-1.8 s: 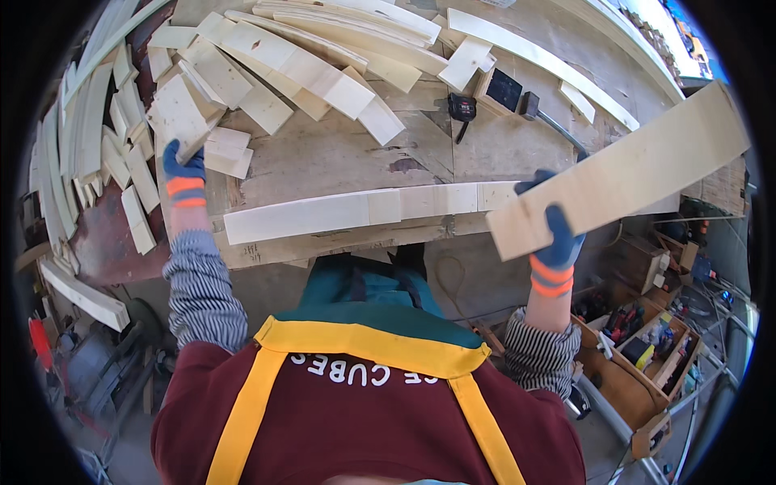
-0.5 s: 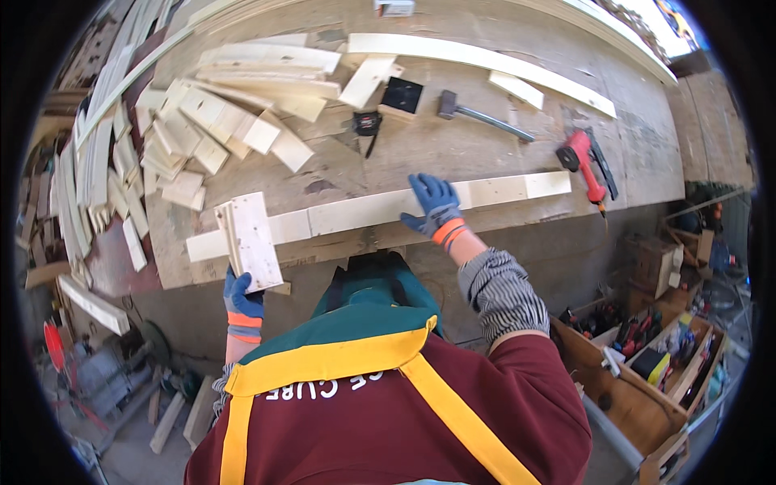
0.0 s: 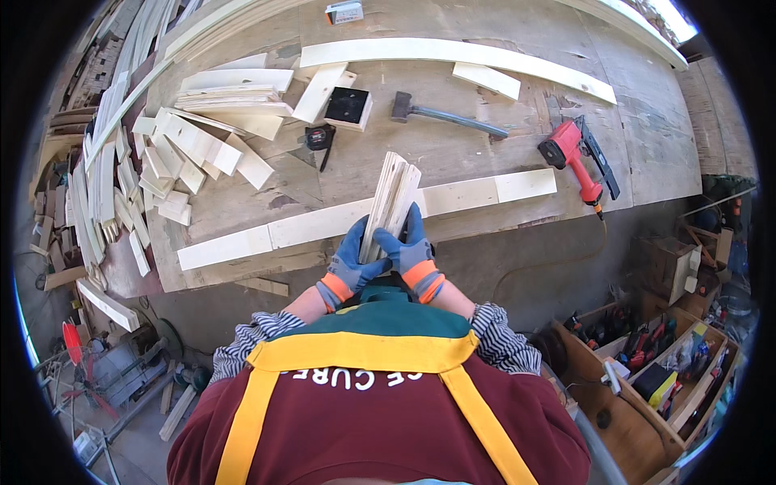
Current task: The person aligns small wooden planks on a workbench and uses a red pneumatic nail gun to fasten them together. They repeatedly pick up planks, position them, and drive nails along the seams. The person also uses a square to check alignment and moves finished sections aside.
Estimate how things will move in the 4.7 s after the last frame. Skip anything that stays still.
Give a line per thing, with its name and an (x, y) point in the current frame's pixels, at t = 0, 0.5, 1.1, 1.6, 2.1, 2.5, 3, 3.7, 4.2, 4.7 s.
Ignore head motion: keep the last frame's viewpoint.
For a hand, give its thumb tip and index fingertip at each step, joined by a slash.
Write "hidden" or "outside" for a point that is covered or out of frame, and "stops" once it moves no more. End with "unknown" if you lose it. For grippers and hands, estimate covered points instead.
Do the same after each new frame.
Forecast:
bunch of short planks: (388, 206) (366, 208) (344, 187) (317, 154) stops
short knotty tan plank: (405, 201) (468, 198) (371, 135) (342, 128) stops
medium-length pale plank: (200, 142) (200, 142) (200, 142) (200, 142) (195, 144) (388, 138) (497, 190) (478, 192) (484, 196) (492, 191)
left hand: (386, 262)/(367, 216) (367, 245)/(354, 222) (348, 212)/(340, 200) (273, 173)/(270, 181) (226, 157)/(229, 159) (322, 213)/(317, 194) (432, 227)/(426, 185) (422, 233)/(410, 190) (410, 231)/(403, 192) (399, 233)/(394, 194)
right hand: (374, 234)/(406, 205) (484, 218)/(466, 180) (404, 165)/(387, 119) (389, 178)/(388, 155) (392, 209)/(392, 188) (400, 211)/(392, 169) (492, 219)/(486, 176) (484, 215)/(474, 177) (542, 189)/(559, 178) (540, 192)/(543, 184)

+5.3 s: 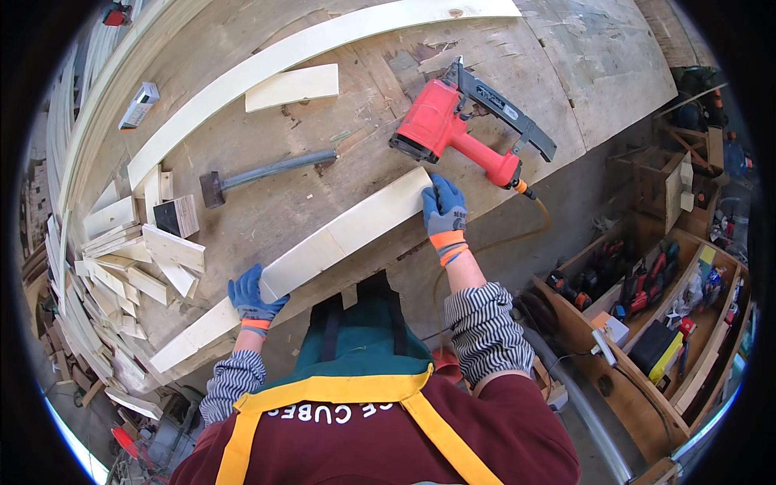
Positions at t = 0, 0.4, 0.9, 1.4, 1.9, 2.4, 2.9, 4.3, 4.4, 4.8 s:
red pneumatic nail gun: (462, 131) (462, 131) (462, 131) (462, 131) (462, 131) (456, 123) (478, 129) (491, 204) (489, 205) (466, 229)
left hand: (286, 293)/(260, 267) (294, 297)/(259, 260) (380, 230)/(357, 194) (366, 233)/(347, 204) (376, 233)/(357, 205) (391, 239)/(373, 204) (385, 229)/(369, 201) (385, 229)/(367, 202) (385, 229)/(367, 201) (383, 239)/(355, 194)
right hand: (426, 193)/(431, 178) (425, 188)/(430, 175) (428, 186)/(431, 176) (459, 201)/(454, 192) (458, 165)/(464, 139) (468, 149)/(476, 109) (483, 159)/(479, 126) (485, 237)/(478, 227) (484, 242)/(476, 229) (465, 268)/(456, 254)

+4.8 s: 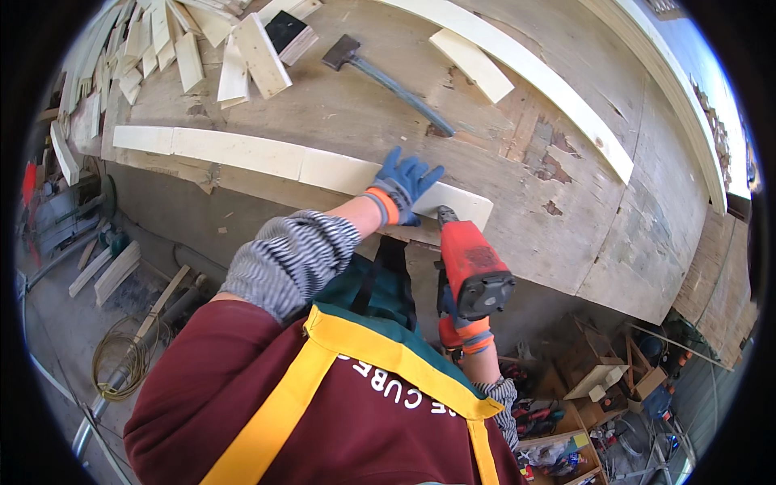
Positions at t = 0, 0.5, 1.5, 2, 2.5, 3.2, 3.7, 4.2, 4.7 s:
red pneumatic nail gun: (470, 267) (465, 274) (381, 242) (391, 260) (355, 246) (304, 227) (322, 227) (307, 216) (234, 201)
left hand: (412, 218)/(427, 170) (335, 187)/(343, 159) (344, 186)/(352, 154) (288, 180)/(295, 127) (282, 175)/(288, 141) (281, 177)/(289, 141) (247, 177)/(255, 128) (222, 154)/(226, 128) (223, 161)/(231, 131)
right hand: (445, 291)/(447, 276) (440, 285)/(439, 284) (358, 272)/(363, 251) (359, 284)/(362, 274) (327, 268)/(330, 261) (287, 249)/(288, 232) (299, 249)/(302, 247) (286, 238)/(290, 235) (224, 225)/(226, 214)

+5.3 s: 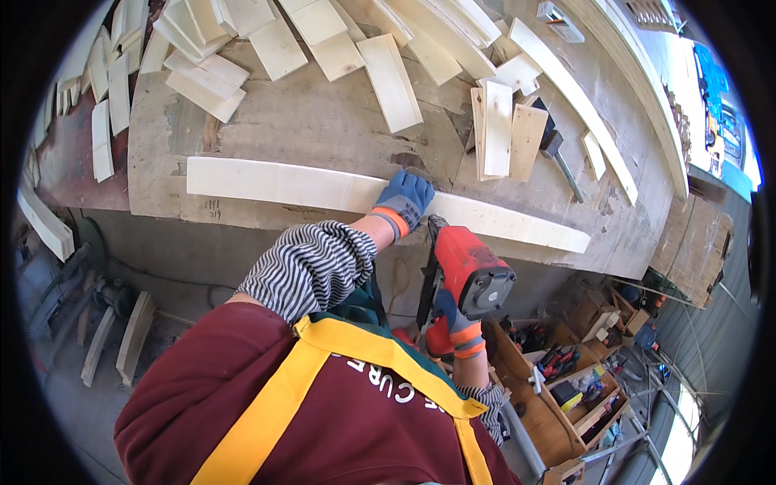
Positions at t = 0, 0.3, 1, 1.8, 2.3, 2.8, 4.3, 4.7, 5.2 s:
red pneumatic nail gun: (468, 269) (463, 253) (458, 244) (464, 253) (406, 262) (406, 243) (329, 237) (344, 233) (295, 234)
left hand: (416, 215)/(424, 185) (385, 219)/(396, 163) (342, 209)/(344, 163) (348, 210)/(349, 170) (351, 207)/(352, 170) (356, 207)/(353, 172) (244, 196)/(250, 160) (251, 194)/(257, 158) (223, 192)/(227, 149)
right hand: (438, 292)/(439, 279) (434, 275)/(433, 273) (429, 267)/(429, 265) (434, 276)/(433, 273) (382, 286)/(386, 267) (379, 275)/(382, 260) (315, 282)/(311, 259) (325, 269)/(321, 249) (286, 271)/(281, 252)

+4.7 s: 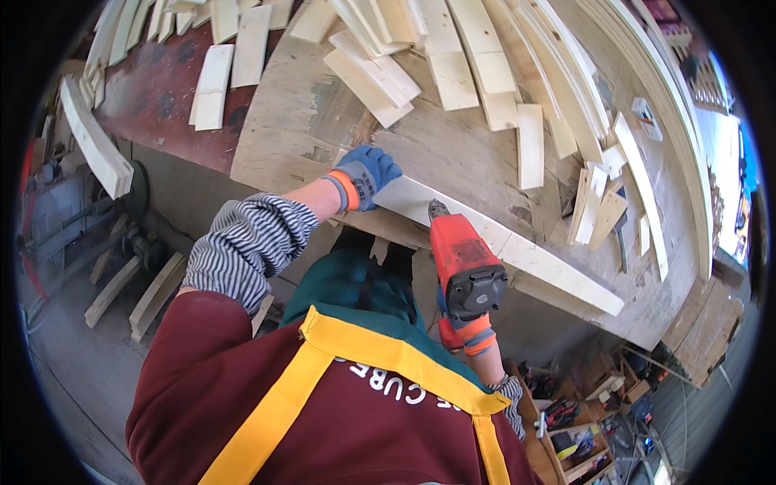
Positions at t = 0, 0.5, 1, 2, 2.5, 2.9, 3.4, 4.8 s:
red pneumatic nail gun: (464, 263) (426, 254) (408, 226) (491, 284) (489, 287) (492, 280) (534, 326) (631, 319)
medium-length plank with small knots: (447, 58) (447, 58) (447, 58) (447, 58) (441, 18) (446, 55) (438, 160) (485, 289)
left hand: (376, 202)/(392, 170) (345, 190)/(362, 150) (350, 189)/(368, 151) (455, 81)/(423, 61) (468, 74)/(425, 56) (429, 61)/(429, 71) (365, 207)/(380, 171) (398, 333)/(407, 287)
right hand: (438, 290)/(440, 272) (409, 285)/(406, 266) (391, 263)/(388, 246) (467, 290)/(471, 285) (461, 304)/(470, 291) (463, 294)/(468, 283) (511, 330)/(519, 320) (617, 296)/(626, 292)

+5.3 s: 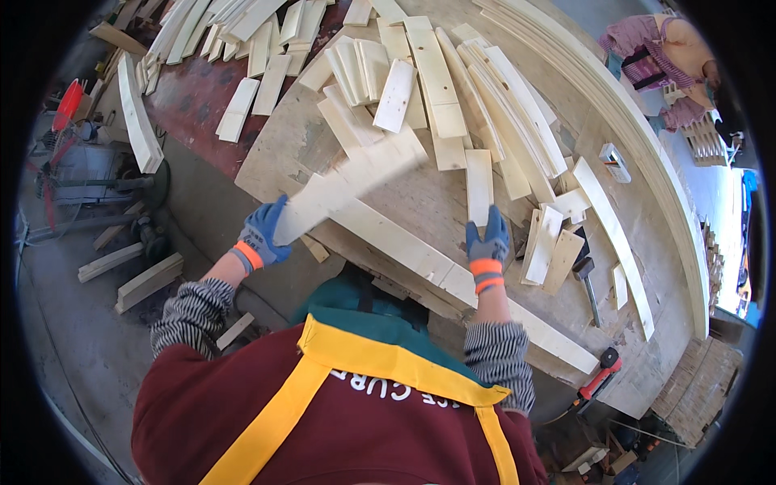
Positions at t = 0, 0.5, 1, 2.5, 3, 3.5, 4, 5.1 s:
medium-length plank with small knots: (349, 184) (314, 66) (300, 91) (300, 91) (329, 63) (423, 201) (430, 282) (412, 253)
short plain pale plank: (480, 187) (488, 186) (423, 224) (349, 219) (349, 219) (349, 219) (331, 208) (341, 209)
short knotty white plank: (394, 95) (394, 95) (385, 98) (382, 271) (394, 167) stops
left hand: (289, 242)/(287, 196) (330, 113)/(300, 81) (371, 113)/(366, 108) (353, 258)/(370, 244) (308, 123)/(283, 93) (344, 210)/(357, 171) (344, 244)/(368, 208) (358, 241)/(380, 211)
right hand: (468, 225)/(491, 206) (471, 206)/(505, 194) (426, 252)/(449, 219) (395, 292)/(406, 259) (418, 183)/(432, 164) (441, 269)/(458, 232) (435, 289)/(435, 266) (429, 286)/(435, 253)

